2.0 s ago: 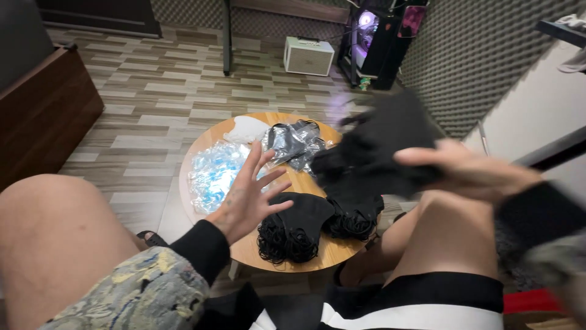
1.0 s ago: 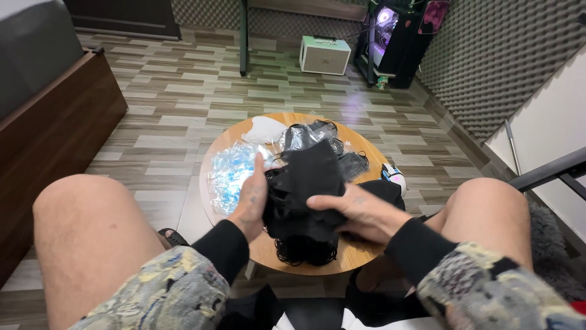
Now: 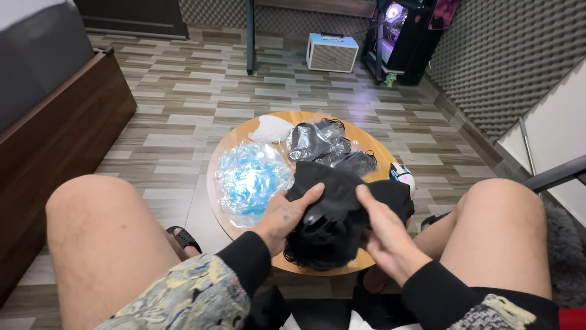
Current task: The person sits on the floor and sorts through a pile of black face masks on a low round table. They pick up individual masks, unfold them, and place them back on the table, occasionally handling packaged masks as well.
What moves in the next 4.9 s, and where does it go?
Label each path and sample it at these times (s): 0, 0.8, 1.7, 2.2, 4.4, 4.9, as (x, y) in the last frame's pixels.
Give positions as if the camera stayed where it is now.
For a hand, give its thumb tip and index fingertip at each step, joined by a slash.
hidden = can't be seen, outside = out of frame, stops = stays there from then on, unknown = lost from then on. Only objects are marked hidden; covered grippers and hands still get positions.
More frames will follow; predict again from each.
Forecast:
stack of black face masks: (327, 211) (322, 221) (332, 224) (328, 225) (324, 222) (324, 222)
left hand: (334, 183)/(298, 193) (324, 198)/(298, 205) (331, 198)/(300, 182) (317, 207)/(289, 195) (268, 200)/(267, 199) (267, 197)/(267, 197)
right hand: (350, 175)/(365, 195) (342, 199)/(361, 210) (346, 196)/(366, 204) (347, 202)/(367, 210) unknown

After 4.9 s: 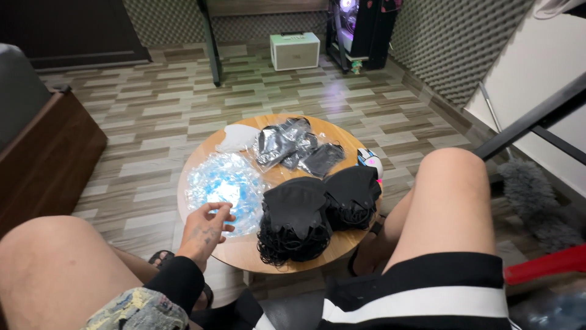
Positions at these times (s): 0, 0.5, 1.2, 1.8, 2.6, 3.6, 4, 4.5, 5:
bundle of clear and blue plastic bags: hidden (462, 133) (114, 189) (207, 200) (131, 222) stops
black face mask: hidden hidden hidden hidden (292, 210) (297, 207) (299, 201) (276, 195) (237, 195)
left hand: (229, 209)/(231, 209) (261, 161)/(262, 165) (219, 166)/(218, 166) (203, 195)/(190, 201) (233, 194)/(240, 198) (239, 213)/(246, 210) (237, 211)/(243, 206) (247, 189)/(253, 194) (221, 190)/(230, 191)

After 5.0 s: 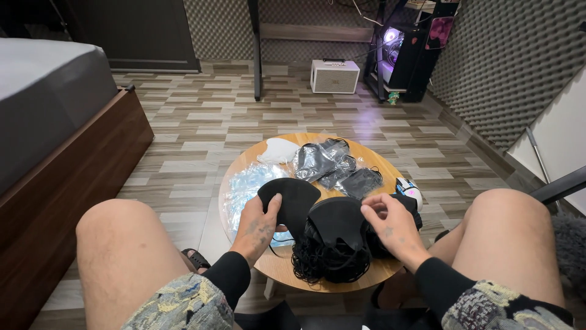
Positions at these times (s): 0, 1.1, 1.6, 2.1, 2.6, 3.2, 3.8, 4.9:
black face mask: (290, 200) (290, 205) (292, 201) (271, 195) hidden hidden hidden hidden
black face mask: (337, 220) (342, 212) (352, 194) (310, 211) (313, 208) (318, 208) (306, 205) (289, 198)
left hand: (280, 192)/(282, 195) (282, 193)/(283, 198) (282, 191)/(283, 199) (291, 193)/(295, 206) (290, 179)/(307, 202) (289, 185)/(292, 181) (310, 194)/(310, 202) (288, 193)/(285, 199)
right hand: (359, 207)/(362, 204) (360, 205)/(367, 204) (380, 180)/(377, 176) (331, 194)/(332, 192) (331, 195)/(331, 202) (342, 193)/(333, 196) (327, 191)/(320, 196) (365, 213)/(370, 209)

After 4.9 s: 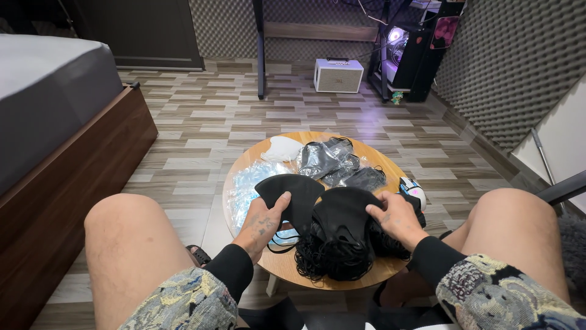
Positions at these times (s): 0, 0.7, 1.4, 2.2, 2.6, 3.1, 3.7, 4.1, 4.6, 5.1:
black face mask: (346, 211) (359, 185) (312, 204) (316, 201) (314, 199) (288, 191) (292, 193) (291, 191) (287, 192) hidden
black face mask: hidden hidden hidden hidden hidden (339, 218) (342, 213) (351, 189) (338, 180) (308, 200)
left hand: (292, 190)/(289, 196) (284, 191)/(280, 200) (293, 179)/(310, 198) (281, 177)/(291, 171) (307, 183)/(310, 190) (287, 183)/(288, 196) (291, 187)/(291, 199) (291, 185)/(292, 198) (287, 184)/(287, 196) (308, 195)/(311, 206)
right hand: (368, 211)/(373, 208) (389, 171)/(386, 173) (335, 192)/(334, 194) (344, 191)/(337, 202) (337, 188)/(331, 197) (357, 209)/(369, 201) (367, 208)/(372, 204) (382, 174)/(380, 171) (357, 164)/(358, 163) (335, 191)/(342, 182)

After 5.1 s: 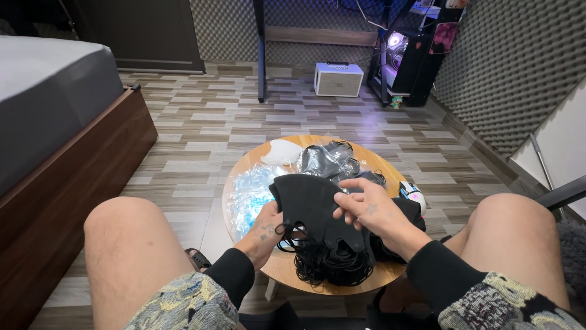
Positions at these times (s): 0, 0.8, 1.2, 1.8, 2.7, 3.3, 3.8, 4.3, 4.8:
black face mask: (309, 204) (316, 209) (318, 210) (315, 211) (288, 199) (293, 186) (272, 184) hidden hidden
black face mask: hidden hidden hidden hidden (344, 217) (351, 206) (330, 192) (316, 201) (322, 203)
left hand: (309, 199)/(313, 210) (292, 184)/(311, 197) (286, 179)/(296, 178) (312, 198)/(315, 212) (287, 186)/(286, 202) (293, 174)/(292, 188) (285, 182)/(286, 198) (311, 179)/(316, 190) (312, 179)/(315, 189)
right hand: (337, 196)/(343, 186) (336, 191)/(339, 206) (343, 196)/(334, 209) (337, 194)/(328, 199) (361, 218)/(373, 211) (374, 192)/(370, 187) (370, 182)/(362, 175) (342, 191)/(342, 189) (340, 181)/(331, 192)

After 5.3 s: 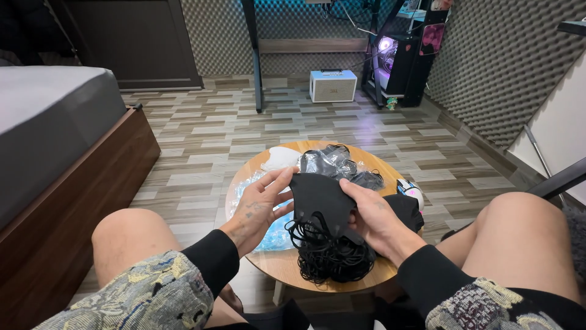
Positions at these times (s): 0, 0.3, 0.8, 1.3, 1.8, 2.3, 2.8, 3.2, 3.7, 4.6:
black face mask: (321, 201) (322, 201) (300, 193) (298, 193) (291, 189) (273, 183) hidden hidden hidden hidden
black face mask: hidden hidden (338, 222) (343, 214) (346, 195) (318, 197) (314, 199) (314, 196) (318, 197) (300, 191)
left hand: (295, 168)/(300, 167) (318, 188)/(320, 197) (293, 188)/(297, 199) (293, 188)/(296, 198) (287, 185)/(290, 199) (285, 184)/(288, 196) (304, 177)/(316, 203) (302, 177)/(314, 197) (286, 165)/(292, 168) (301, 183)/(302, 197)
right hand: (341, 182)/(333, 190) (338, 178)/(332, 184) (349, 215)/(356, 205) (352, 209)/(362, 207) (373, 179)/(368, 183) (349, 175)/(341, 184) (336, 191)/(339, 192) (336, 177)/(331, 192) (341, 181)/(333, 196) (354, 184)/(349, 196)

